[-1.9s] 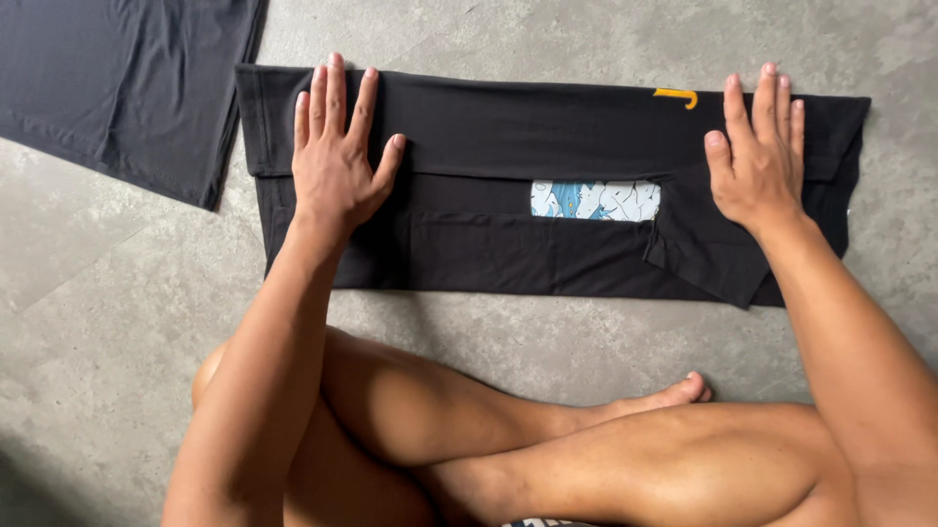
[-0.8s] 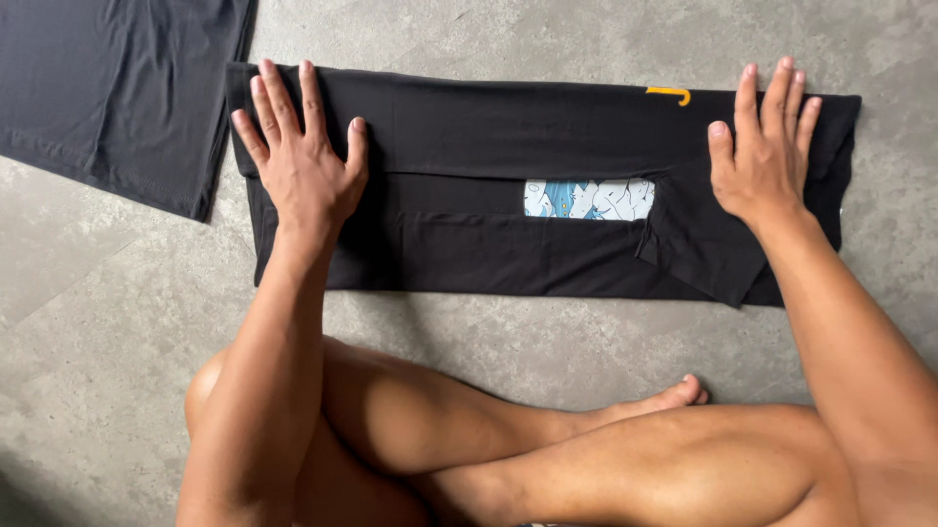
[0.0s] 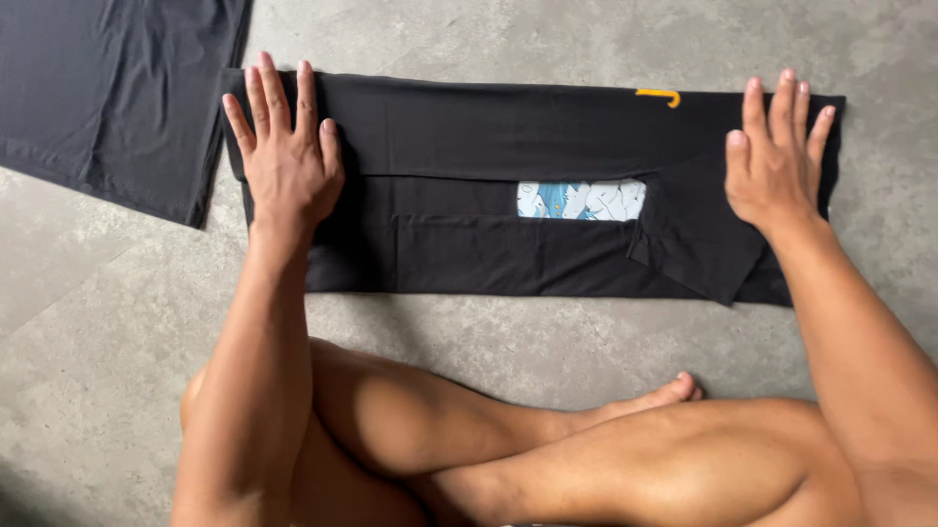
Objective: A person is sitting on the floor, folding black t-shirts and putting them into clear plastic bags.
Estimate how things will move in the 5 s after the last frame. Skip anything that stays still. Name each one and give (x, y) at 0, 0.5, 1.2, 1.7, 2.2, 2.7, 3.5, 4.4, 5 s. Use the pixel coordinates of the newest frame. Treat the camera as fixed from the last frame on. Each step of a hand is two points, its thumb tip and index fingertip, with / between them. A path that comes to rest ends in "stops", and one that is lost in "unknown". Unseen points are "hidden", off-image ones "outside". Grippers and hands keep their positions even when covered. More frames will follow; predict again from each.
black printed t-shirt: (536, 190) (528, 188) (528, 188) (528, 188) (528, 188) (529, 205) (535, 220) (531, 231) (528, 238)
left hand: (339, 131)/(309, 69) (440, 202)/(421, 144) (471, 353)/(464, 287) (469, 356)/(453, 295) (465, 344)/(451, 297) (465, 349)/(446, 310) (480, 344)/(465, 317) (690, 244)/(668, 221) (685, 242)/(698, 210)
right hand: (734, 145)/(753, 91) (687, 195)/(702, 145) (646, 305)/(678, 245) (649, 315)/(674, 262) (661, 305)/(675, 286) (662, 336)/(670, 293) (720, 302)/(709, 286) (912, 174)/(903, 170) (693, 444)/(694, 432)

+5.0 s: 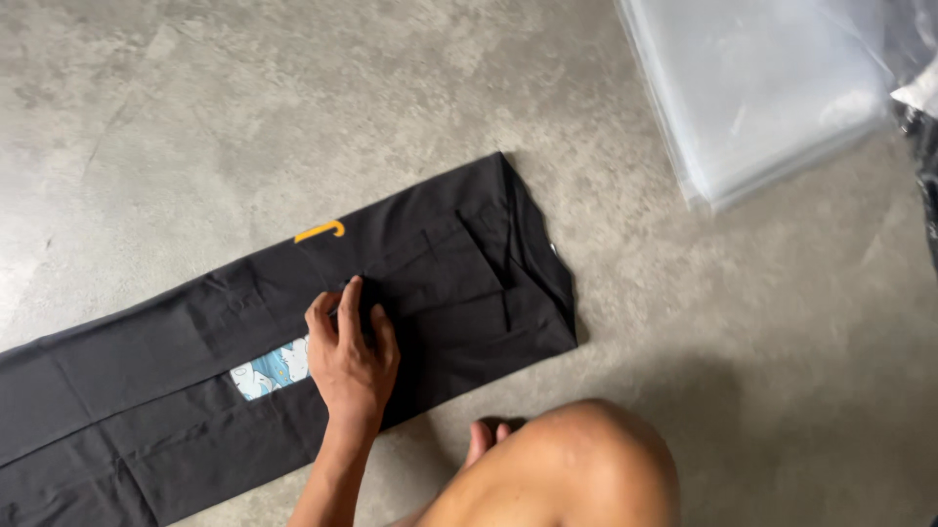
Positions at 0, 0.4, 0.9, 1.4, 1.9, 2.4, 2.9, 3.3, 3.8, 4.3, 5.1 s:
black printed t-shirt: (256, 373) (263, 376) (263, 376) (263, 376) (263, 376) (258, 368) (286, 382) stops
stack of clear plastic bags: (762, 81) (762, 81) (762, 81) (714, 115) (755, 63) (708, 99) stops
left hand: (375, 313)/(359, 285) (377, 317)/(359, 292) (379, 320)/(361, 295) (382, 321)/(362, 298) (375, 346)/(353, 321) outside (106, 516)/(68, 521) outside outside outside (69, 487)/outside
right hand: (559, 453)/(562, 436) (799, 146)/(777, 120) (826, 133)/(807, 96) (733, 9)/(765, 5) (809, 245)/(805, 207) (422, 319)/(430, 271) (411, 333)/(422, 326) (404, 273)/(410, 228) (406, 244)/(423, 198) (401, 245)/(420, 196) (400, 261)/(423, 211)

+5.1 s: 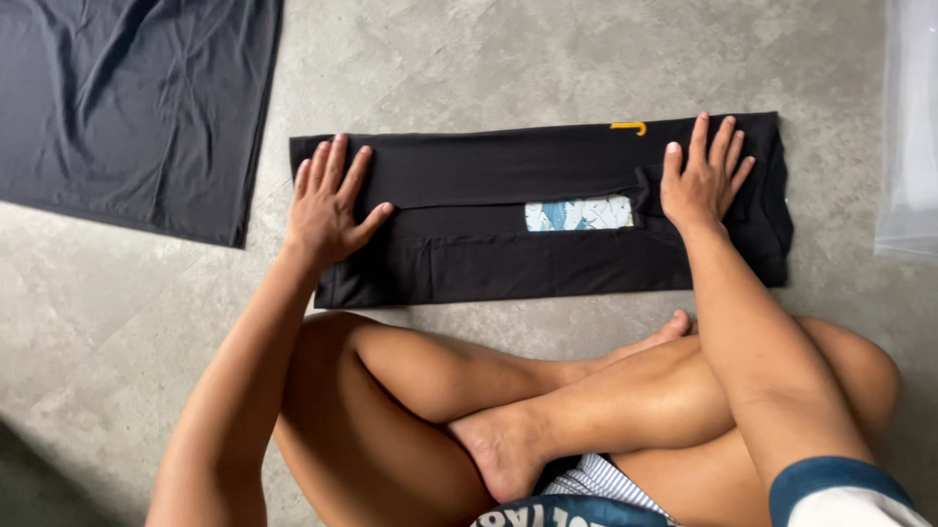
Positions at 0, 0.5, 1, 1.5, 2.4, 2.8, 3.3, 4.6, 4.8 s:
black printed t-shirt: (539, 211) (539, 211) (539, 211) (539, 211) (539, 211) (539, 211) (539, 211) (533, 234) (534, 227)
stack of clear plastic bags: (910, 132) (910, 132) outside outside outside stops
left hand: (392, 217)/(368, 157) (426, 261)/(391, 207) (399, 277)/(361, 236) (404, 282)/(353, 233) (397, 292)/(351, 236) (547, 399)/(500, 357) (434, 495)/(408, 495) (311, 287)/(276, 301) (325, 282)/(289, 292)
right hand: (674, 156)/(705, 126) (640, 184)/(675, 154) (933, 195)/outside (916, 195)/outside (714, 298)/(726, 269) (625, 355)/(626, 338) outside (699, 238)/(739, 204) (665, 240)/(690, 203)

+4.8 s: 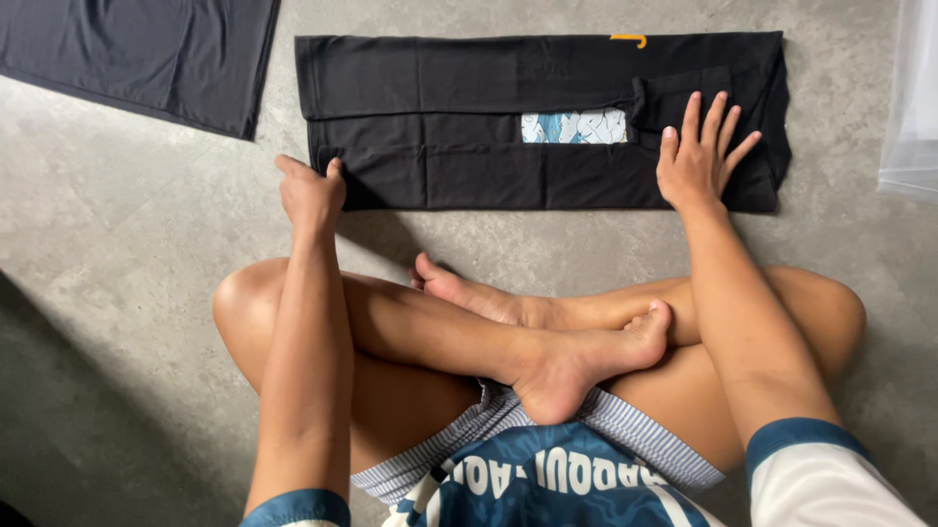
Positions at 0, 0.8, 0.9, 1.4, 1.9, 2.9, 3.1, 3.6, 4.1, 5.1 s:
black printed t-shirt: (542, 123) (521, 114) (516, 112) (522, 113) (647, 100) (616, 106) (573, 139) (555, 152) (551, 135) (555, 141)
left hand: (335, 168)/(300, 175) (326, 203)/(319, 196) (318, 197)/(315, 195) (332, 169)/(330, 169) (719, 186)/(713, 185) (562, 165)/(559, 115) (549, 239)/(525, 223) (480, 63)/(464, 68) (464, 36)/(461, 48) (527, 134)/(509, 86)
right hand: (672, 139)/(701, 102) (272, 97)/(320, 70) (278, 92)/(322, 66) (328, 65)/(341, 58) (750, 55)/(741, 3) (690, 165)/(696, 168) (653, 158)/(669, 158) (626, 47)/(645, 45) (631, 29)/(634, 32) (619, 118)/(641, 78)

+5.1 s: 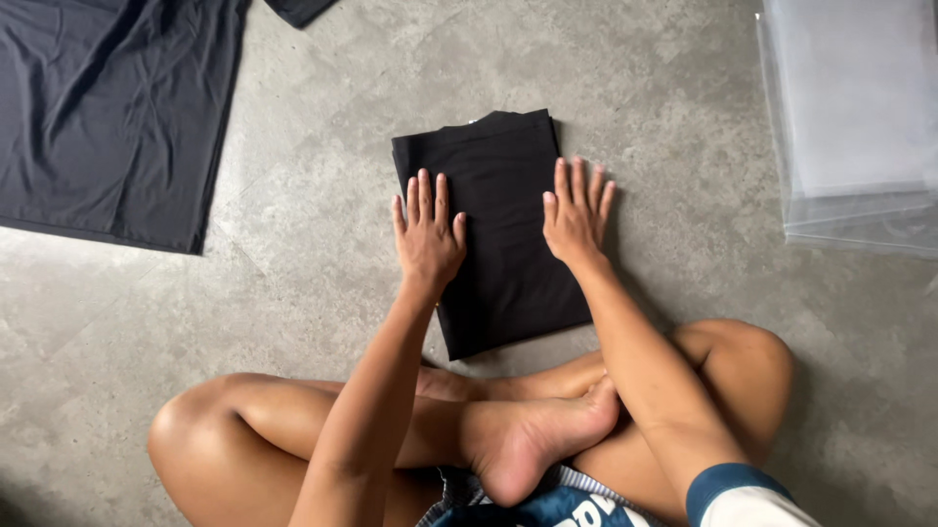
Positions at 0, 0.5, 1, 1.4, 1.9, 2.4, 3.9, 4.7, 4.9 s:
left hand: (464, 224)/(443, 183) (470, 201)/(453, 149) (487, 258)/(474, 212) (470, 287)/(436, 247) (496, 315)/(465, 269) (503, 315)/(470, 264) (504, 318)/(477, 263) (498, 318)/(471, 265) (491, 330)/(462, 277)
right hand: (547, 201)/(560, 166) (476, 184)/(475, 148) (500, 208)/(507, 168) (547, 246)/(552, 207) (509, 297)/(507, 254) (515, 280)/(526, 238) (510, 271)/(514, 231) (517, 266)/(519, 229) (540, 250)/(560, 217)

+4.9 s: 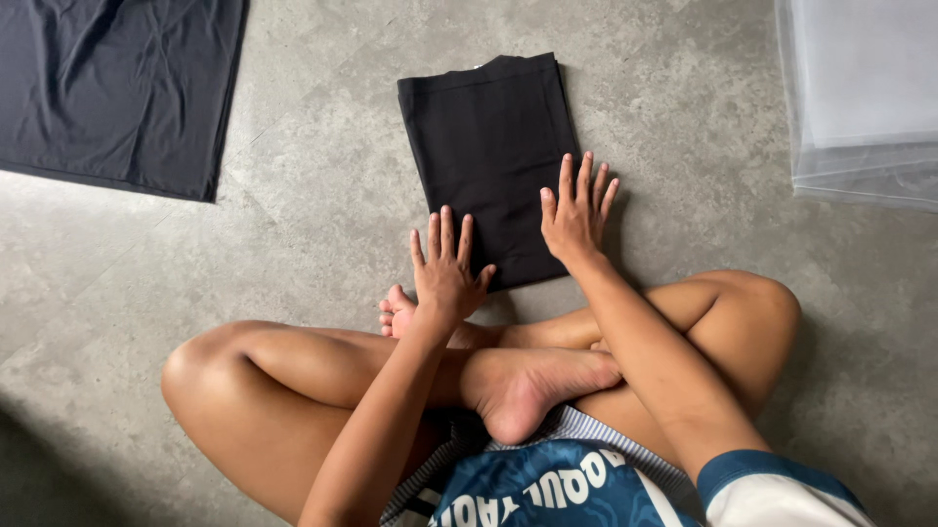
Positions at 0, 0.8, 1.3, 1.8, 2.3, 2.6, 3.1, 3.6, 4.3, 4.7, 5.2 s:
black printed t-shirt: (498, 173) (507, 175) (504, 172) (497, 195) (469, 197) (537, 221) (499, 164) stops
left hand: (497, 276)/(469, 225) (417, 175)/(370, 166) (402, 161)/(374, 151) (383, 216)/(355, 172) (377, 230)/(331, 149) (433, 300)/(444, 230) (409, 101)/(379, 77) (484, 233)/(463, 188) (499, 235)/(474, 183) (478, 155)/(478, 109) (488, 101)/(483, 64)
right hand: (546, 199)/(567, 165) (473, 280)/(480, 238) (479, 279)/(473, 250) (407, 196)/(398, 179) (511, 220)/(504, 215) (617, 240)/(611, 215) (602, 132)/(624, 115) (516, 218)/(522, 174) (556, 190)/(572, 154) (480, 187)/(472, 144) (489, 120)/(484, 87)

